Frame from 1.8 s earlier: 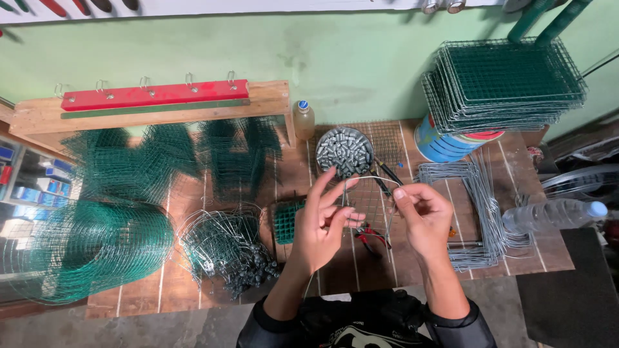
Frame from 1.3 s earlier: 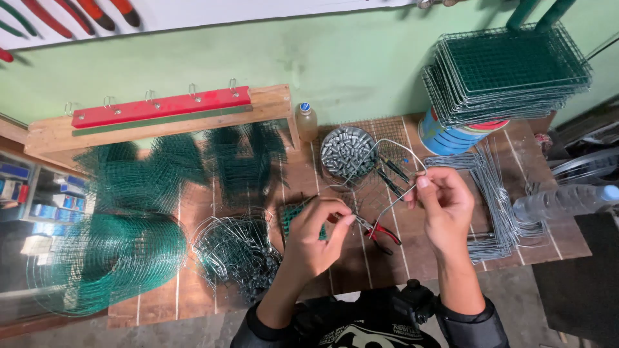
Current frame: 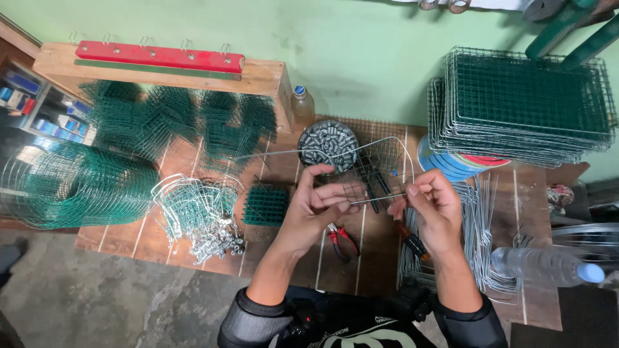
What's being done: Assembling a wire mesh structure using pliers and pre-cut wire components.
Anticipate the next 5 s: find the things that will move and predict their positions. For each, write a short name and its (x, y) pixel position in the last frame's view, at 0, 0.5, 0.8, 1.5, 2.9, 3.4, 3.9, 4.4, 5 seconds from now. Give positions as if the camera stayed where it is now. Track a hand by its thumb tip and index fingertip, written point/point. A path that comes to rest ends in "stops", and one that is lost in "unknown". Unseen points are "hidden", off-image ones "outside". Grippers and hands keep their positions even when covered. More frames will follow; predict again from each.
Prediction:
bent wire frame with green mesh piece: (375, 172) (373, 176) (372, 172) (363, 171) (365, 171) (356, 168) (333, 143) (329, 143) (326, 141)
red and black needle-nose pliers: (339, 239) (339, 239) (339, 239) (339, 239) (339, 239) (339, 239) (339, 239) (344, 237) (354, 236)
left hand: (344, 206)/(338, 170) (342, 211)/(351, 181) (340, 208)/(349, 175) (340, 217)/(347, 169) (335, 221)/(341, 166) (333, 215)/(335, 161) (328, 197)/(311, 142) (326, 198)/(307, 145) (327, 199)/(302, 142)
right hand: (412, 188)/(414, 192) (414, 201)/(409, 197) (414, 188)/(408, 189) (408, 174)/(404, 179) (409, 187)/(403, 184) (399, 178)/(398, 171) (348, 254)/(357, 244) (341, 266)/(350, 244) (356, 254)/(360, 243)

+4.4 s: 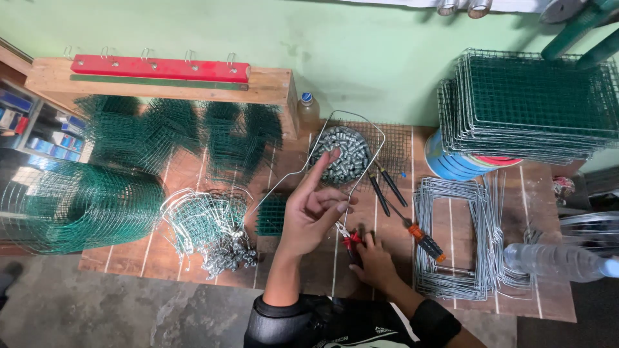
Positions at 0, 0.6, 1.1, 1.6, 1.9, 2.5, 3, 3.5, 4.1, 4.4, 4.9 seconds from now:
bent wire frame with green mesh piece: (346, 151) (343, 149) (362, 152) (346, 153) (330, 147) (338, 156) (340, 159) (347, 156) (347, 158) (350, 161) (354, 163)
red and black needle-nose pliers: (352, 241) (363, 240) (431, 178) (412, 182) (386, 225) (385, 230) (386, 234) (390, 234) (404, 237) stops
left hand: (345, 206)/(323, 153) (347, 207)/(320, 151) (360, 210)/(342, 155) (351, 206)/(326, 159) (336, 196)/(310, 155) (340, 199)/(327, 163) (336, 204)/(328, 166) (343, 212)/(340, 169) (347, 214)/(338, 170) (345, 207)/(344, 171) (346, 206)/(349, 174)
right hand: (351, 269)/(359, 247) (367, 258)/(369, 246) (406, 201)/(411, 210) (397, 201)/(393, 206) (385, 242)/(392, 236) (384, 248)/(396, 244) (386, 252)/(390, 242) (390, 254)/(399, 248) stops

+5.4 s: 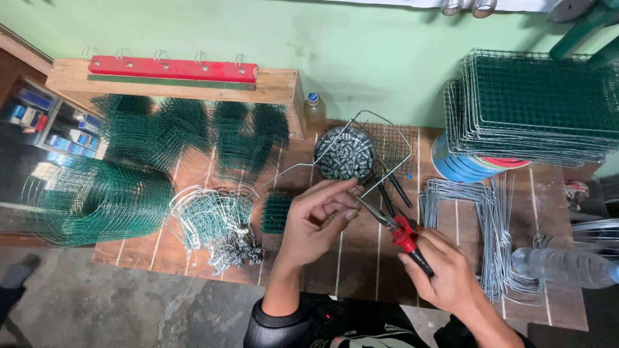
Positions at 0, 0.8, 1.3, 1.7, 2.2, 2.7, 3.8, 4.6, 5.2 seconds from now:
bent wire frame with green mesh piece: (368, 155) (369, 155) (371, 154) (371, 156) (376, 166) (366, 157) (378, 161) (371, 178) (386, 189)
red and black needle-nose pliers: (402, 235) (403, 234) (402, 232) (401, 232) (395, 237) (403, 236) (404, 226) (382, 220) (387, 227)
left hand: (352, 214)/(355, 179) (357, 215)/(356, 182) (357, 211)/(357, 180) (356, 210)/(357, 181) (352, 203)/(364, 180) (356, 211)/(351, 182) (359, 211)/(363, 185) (324, 250)/(340, 198) (322, 253)/(357, 202)
right hand: (403, 257)/(407, 245) (397, 265)/(405, 242) (399, 262)/(404, 239) (396, 256)/(401, 240) (392, 258)/(398, 241) (398, 258)/(403, 242) (405, 254)/(409, 235) (380, 216)/(387, 214) (385, 220)/(384, 217)

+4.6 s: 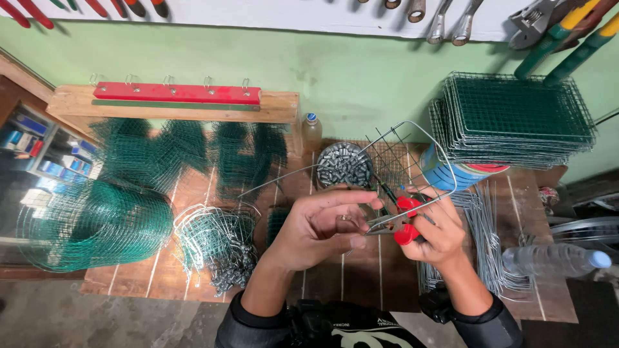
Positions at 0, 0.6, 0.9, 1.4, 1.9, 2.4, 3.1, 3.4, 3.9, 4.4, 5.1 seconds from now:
bent wire frame with green mesh piece: (401, 176) (418, 183) (425, 180) (423, 178) (429, 179) (434, 197) (434, 200) (426, 199) (395, 211) (388, 217) (377, 282)
red and black needle-nose pliers: (403, 218) (408, 226) (409, 226) (412, 226) (412, 230) (419, 223) (422, 227) (418, 230) (407, 238) (399, 248) (379, 257)
left hand: (361, 246)/(373, 196) (364, 246)/(388, 199) (373, 248)/(391, 198) (377, 253)/(392, 200) (391, 241)/(402, 202) (387, 240)/(402, 212) (388, 239)/(402, 217) (380, 234)/(398, 212) (364, 231)/(382, 219) (365, 232)/(371, 222) (351, 261)/(334, 260)
right hand: (401, 216)/(408, 212) (405, 219)/(405, 217) (406, 223)/(407, 220) (409, 220)/(407, 212) (402, 235)/(399, 222) (402, 219)/(403, 211) (410, 224)/(409, 217) (411, 225)/(409, 219) (402, 239)/(403, 231) (394, 261)/(395, 255) (369, 264)/(373, 259)

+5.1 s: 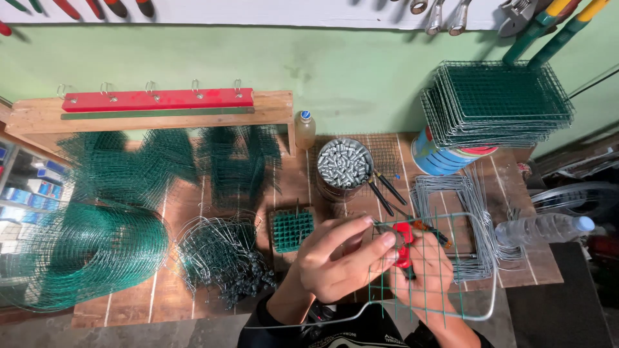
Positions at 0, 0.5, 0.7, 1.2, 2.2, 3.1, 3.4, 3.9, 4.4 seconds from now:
bent wire frame with green mesh piece: (427, 268) (345, 208) (380, 178) (396, 178) (350, 167) (355, 167) stops
red and black needle-nose pliers: (402, 246) (401, 227) (431, 191) (448, 161) (409, 197) stops
left hand: (394, 251)/(381, 252) (341, 216)/(347, 211) (362, 222)/(366, 192) (394, 221)/(397, 187) (366, 191)/(354, 162) (369, 191)/(363, 177) stops
right hand: (392, 254)/(397, 248) (387, 238)/(387, 225) (417, 208)/(403, 196) (423, 183)/(420, 183) (406, 217)/(400, 204) (408, 216)/(410, 210) stops

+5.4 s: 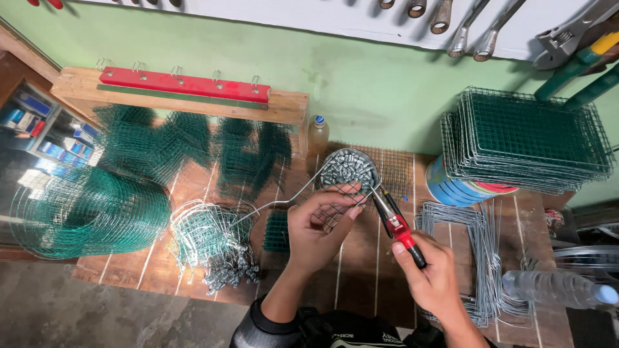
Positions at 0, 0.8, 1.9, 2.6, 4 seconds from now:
bent wire frame with green mesh piece: (342, 189) (355, 215) (338, 219) (343, 221) (321, 198)
red and black needle-nose pliers: (399, 228) (398, 233) (397, 241) (401, 243) (392, 228)
left hand: (355, 211)/(351, 200) (347, 242)/(361, 196) (355, 223)/(357, 201) (357, 222)/(362, 205) (338, 222)/(339, 196)
right hand: (395, 247)/(398, 246) (400, 249)/(402, 267) (393, 258)/(396, 249) (399, 261)/(408, 270) (379, 250)/(388, 234)

